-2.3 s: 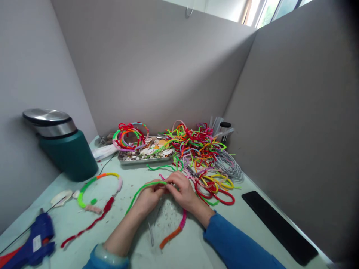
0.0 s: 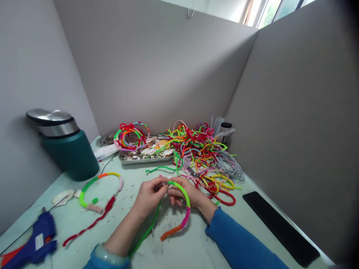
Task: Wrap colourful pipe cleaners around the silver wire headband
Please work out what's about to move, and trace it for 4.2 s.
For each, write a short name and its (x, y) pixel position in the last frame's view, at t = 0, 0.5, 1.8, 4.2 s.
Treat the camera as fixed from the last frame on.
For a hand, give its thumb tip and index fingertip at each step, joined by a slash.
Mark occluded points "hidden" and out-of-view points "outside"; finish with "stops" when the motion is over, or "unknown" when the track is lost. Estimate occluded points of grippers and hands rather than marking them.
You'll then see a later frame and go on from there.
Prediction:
green pipe cleaner: (151, 226) (143, 226) (144, 172) (140, 217)
left hand: (168, 186)/(171, 183) (170, 185)/(169, 183) (164, 179)/(165, 184) (170, 189)/(167, 184)
right hand: (169, 191)/(165, 189) (170, 183)/(169, 180) (168, 184)/(167, 180) (193, 158)/(188, 157)

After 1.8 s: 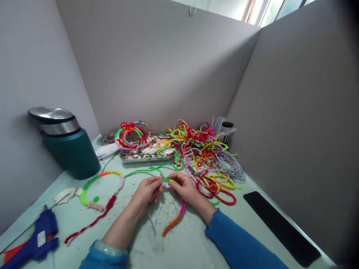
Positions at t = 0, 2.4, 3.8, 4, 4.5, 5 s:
green pipe cleaner: (145, 171) (141, 216) (166, 178) (162, 167) (152, 167) (143, 174)
left hand: (165, 178)/(165, 183) (171, 188)/(168, 183) (165, 183)/(171, 178) (166, 184)/(172, 177) (164, 177)/(165, 185) (166, 177)/(167, 189)
right hand: (169, 183)/(167, 179) (194, 158)/(189, 157) (173, 176)/(167, 185) (171, 180)/(170, 186) (171, 178)/(169, 184) (168, 180)/(164, 184)

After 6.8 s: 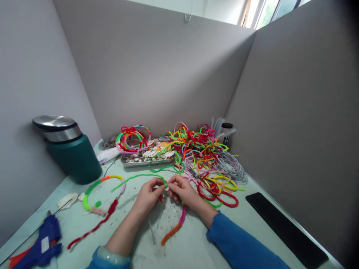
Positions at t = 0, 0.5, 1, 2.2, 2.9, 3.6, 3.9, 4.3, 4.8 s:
green pipe cleaner: (140, 176) (138, 185) (140, 190) (152, 225) (152, 170) (150, 172) (152, 174) (148, 183) (156, 211)

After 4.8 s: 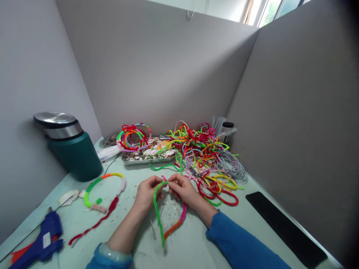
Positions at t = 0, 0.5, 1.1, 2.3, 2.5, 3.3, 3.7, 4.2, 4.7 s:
green pipe cleaner: (156, 208) (154, 203) (161, 221) (161, 176) (160, 175) (161, 172) (159, 166) (163, 164) (163, 162)
left hand: (168, 182)/(165, 185) (165, 178)/(164, 183) (169, 183)/(166, 184) (162, 186)/(167, 170) (159, 181)/(162, 170) (168, 181)/(165, 180) (170, 183)/(164, 180) (168, 182)/(166, 182) (163, 176)/(164, 183)

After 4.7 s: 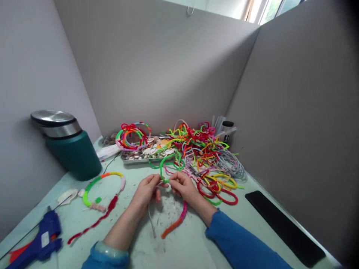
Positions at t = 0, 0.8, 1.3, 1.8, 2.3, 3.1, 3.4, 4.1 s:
green pipe cleaner: (162, 161) (168, 192) (158, 209) (155, 169) (153, 171) (157, 169) (156, 169) (154, 171)
left hand: (162, 175)/(164, 182) (168, 181)/(166, 188) (166, 182)/(168, 184) stops

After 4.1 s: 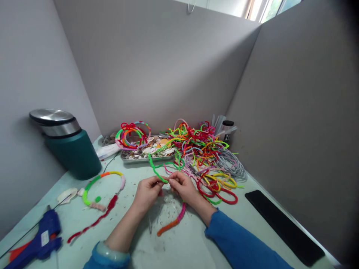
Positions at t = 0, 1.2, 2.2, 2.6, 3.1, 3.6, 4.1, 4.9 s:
green pipe cleaner: (154, 170) (148, 214) (152, 172) (152, 177) (152, 172) (152, 172) (149, 179) (149, 176)

